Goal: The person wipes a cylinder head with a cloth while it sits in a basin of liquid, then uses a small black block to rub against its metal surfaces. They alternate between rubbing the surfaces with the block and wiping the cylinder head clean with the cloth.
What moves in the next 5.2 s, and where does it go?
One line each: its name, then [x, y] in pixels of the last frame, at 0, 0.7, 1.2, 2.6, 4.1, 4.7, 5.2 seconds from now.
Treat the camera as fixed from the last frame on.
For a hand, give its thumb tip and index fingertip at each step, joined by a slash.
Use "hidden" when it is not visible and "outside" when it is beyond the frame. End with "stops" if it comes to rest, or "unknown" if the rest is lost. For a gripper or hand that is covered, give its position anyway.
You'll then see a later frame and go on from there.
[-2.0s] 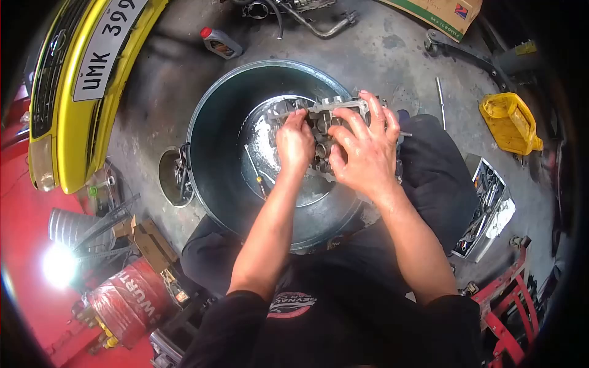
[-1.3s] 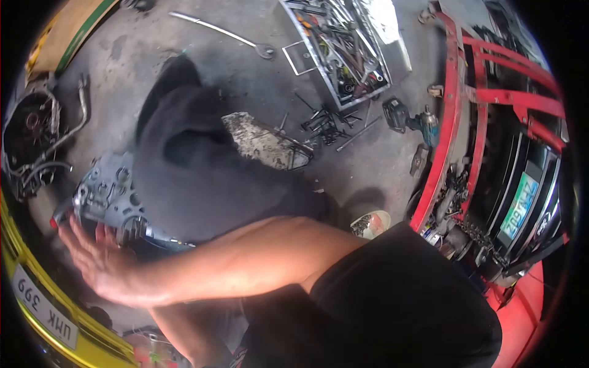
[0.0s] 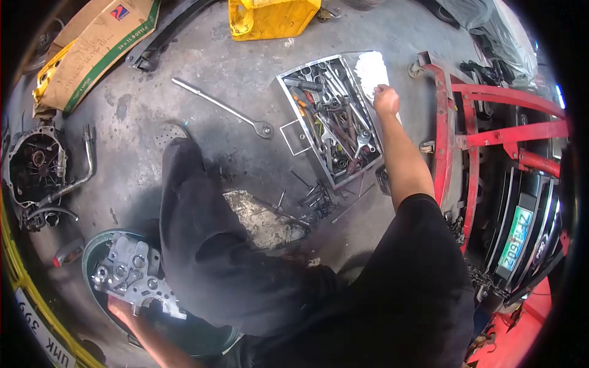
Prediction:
small white cloth: hidden hidden hidden [450, 278] outside [148, 364] [187, 359]
large white rag: [371, 74] [381, 80] [397, 90] [373, 100] outside stops
small black block: hidden hidden hidden [292, 134] [208, 280] stops
left hand: [120, 282]/[117, 277] [120, 285]/[116, 277] [106, 327]/[93, 317] [467, 294]/[419, 270] outside [148, 365]/[146, 363] [165, 356]/[160, 355]
right hand: [377, 88]/[379, 87] [411, 94]/[412, 95] [438, 103]/[437, 98] [386, 129]/[398, 101] outside [226, 365]/outside [164, 356]/[166, 354]

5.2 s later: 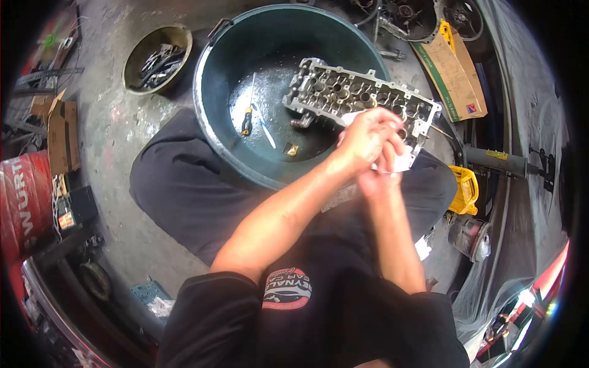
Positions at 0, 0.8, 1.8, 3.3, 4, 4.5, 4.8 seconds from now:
small white cloth: [391, 158] [496, 198] hidden [468, 154] [463, 126] [445, 103] [437, 99]
right hand: [396, 131]/[373, 124] [511, 162]/[528, 145] unknown

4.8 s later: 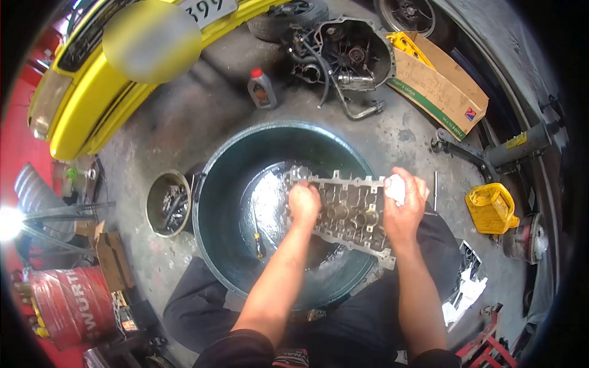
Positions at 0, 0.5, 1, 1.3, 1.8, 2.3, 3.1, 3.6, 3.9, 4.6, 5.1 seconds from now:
aluminium cylinder head: [345, 212] [366, 207] [360, 213] [360, 212] [362, 213] [365, 211] [354, 207] stops
small white cloth: [395, 189] [393, 193] [371, 217] [371, 216] [366, 216] [368, 214] [362, 221] [353, 234] [341, 236] [355, 236] [338, 247]
small black block: hidden hidden [336, 168] [324, 170] [327, 171] [337, 169] [362, 226] [330, 234] [322, 240] [334, 254] [303, 174]
left hand: [311, 189]/[308, 186] [322, 183]/[322, 177] [324, 181]/[322, 177] [313, 186]/[312, 182] [315, 184]/[315, 181] [318, 181]/[322, 177] [325, 223]/[329, 215] [315, 229]/[312, 226] [315, 229]/[307, 228] [333, 255]/[325, 244] [298, 185]/[297, 186]
right hand: [389, 187]/[396, 171] [389, 197]/[398, 175] [376, 221]/[372, 202] [376, 219]/[372, 200] [372, 223]/[368, 204] [371, 222]/[367, 204] [346, 225]/[355, 214] [337, 235]/[344, 225] [322, 243]/[329, 228] [337, 243]/[339, 234] [344, 243]/[337, 234]

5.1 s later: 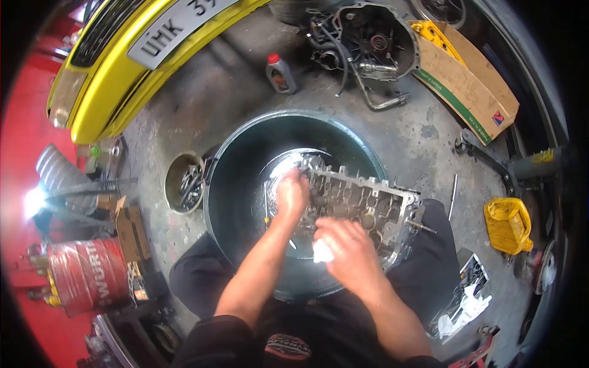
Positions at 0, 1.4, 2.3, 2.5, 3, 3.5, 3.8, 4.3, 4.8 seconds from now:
small white cloth: [322, 250] [337, 272] [341, 269] [341, 270] [333, 274] [337, 272] [338, 270] [338, 274] [341, 273]
small black block: [301, 170] hidden [325, 169] hidden hidden hidden hidden hidden hidden
left hand: [301, 178]/[301, 179] [331, 179]/[334, 177] [330, 177]/[332, 170] [335, 180]/[340, 175] [352, 187]/[360, 177] [357, 187]/[363, 179] [353, 188]/[354, 176] [351, 194]/[350, 187] [345, 186]/[352, 174]
right hand: [330, 247]/[322, 238] [343, 270]/[341, 259] [344, 264]/[344, 258] [343, 265]/[343, 259] [339, 271]/[332, 260] [342, 268]/[338, 261] [349, 269]/[333, 252] [349, 275]/[329, 257] [346, 270]/[335, 257]

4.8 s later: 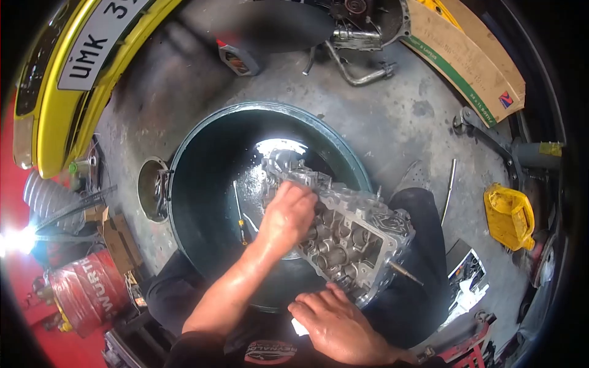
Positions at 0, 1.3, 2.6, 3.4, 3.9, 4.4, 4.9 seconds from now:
aluminium cylinder head: [339, 230] [331, 224] [318, 223] [322, 222] [319, 220] [340, 223] [346, 225]
small white cloth: [300, 327] [304, 316] [313, 290] [308, 283] stops
small black block: hidden hidden [298, 187] hidden hidden [304, 180] [285, 187]
left hand: [309, 208]/[317, 194] [257, 188]/[256, 182] [296, 200]/[298, 194] [296, 202]/[300, 196] [286, 168]/[288, 159] [301, 187]/[304, 177] [283, 186]/[284, 176]
right hand: [307, 323]/[294, 308] [314, 314]/[295, 300] [323, 290]/[300, 276] [319, 283]/[300, 268] [318, 279]/[300, 267] [316, 277]/[307, 268] [317, 278]/[312, 272]

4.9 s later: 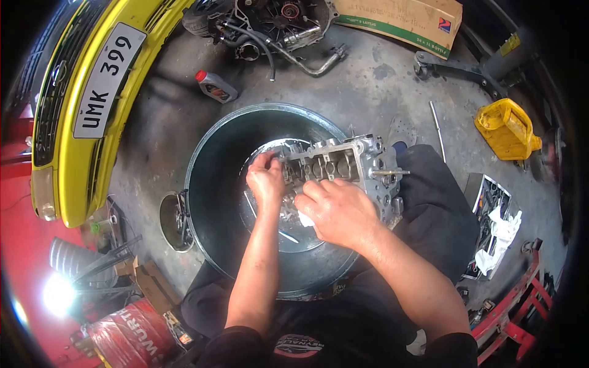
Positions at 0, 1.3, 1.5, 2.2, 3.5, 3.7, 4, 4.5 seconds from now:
aluminium cylinder head: [339, 177] [338, 176] [345, 158] [326, 151] [330, 158] stops
small white cloth: [306, 218] [305, 218] [304, 216] [313, 205] [36, 247] hidden hidden hidden
left hand: [273, 159]/[272, 152] [279, 156]/[279, 151] [285, 161]/[287, 158] [237, 252]/[238, 248] outside outside outside outside
right hand: [316, 212]/[308, 205] [316, 211]/[307, 203] [316, 217]/[299, 206] [330, 207]/[306, 197] [44, 257]/[44, 254] [46, 276]/[53, 287] [91, 279]/[95, 280] [91, 248]/[92, 249]

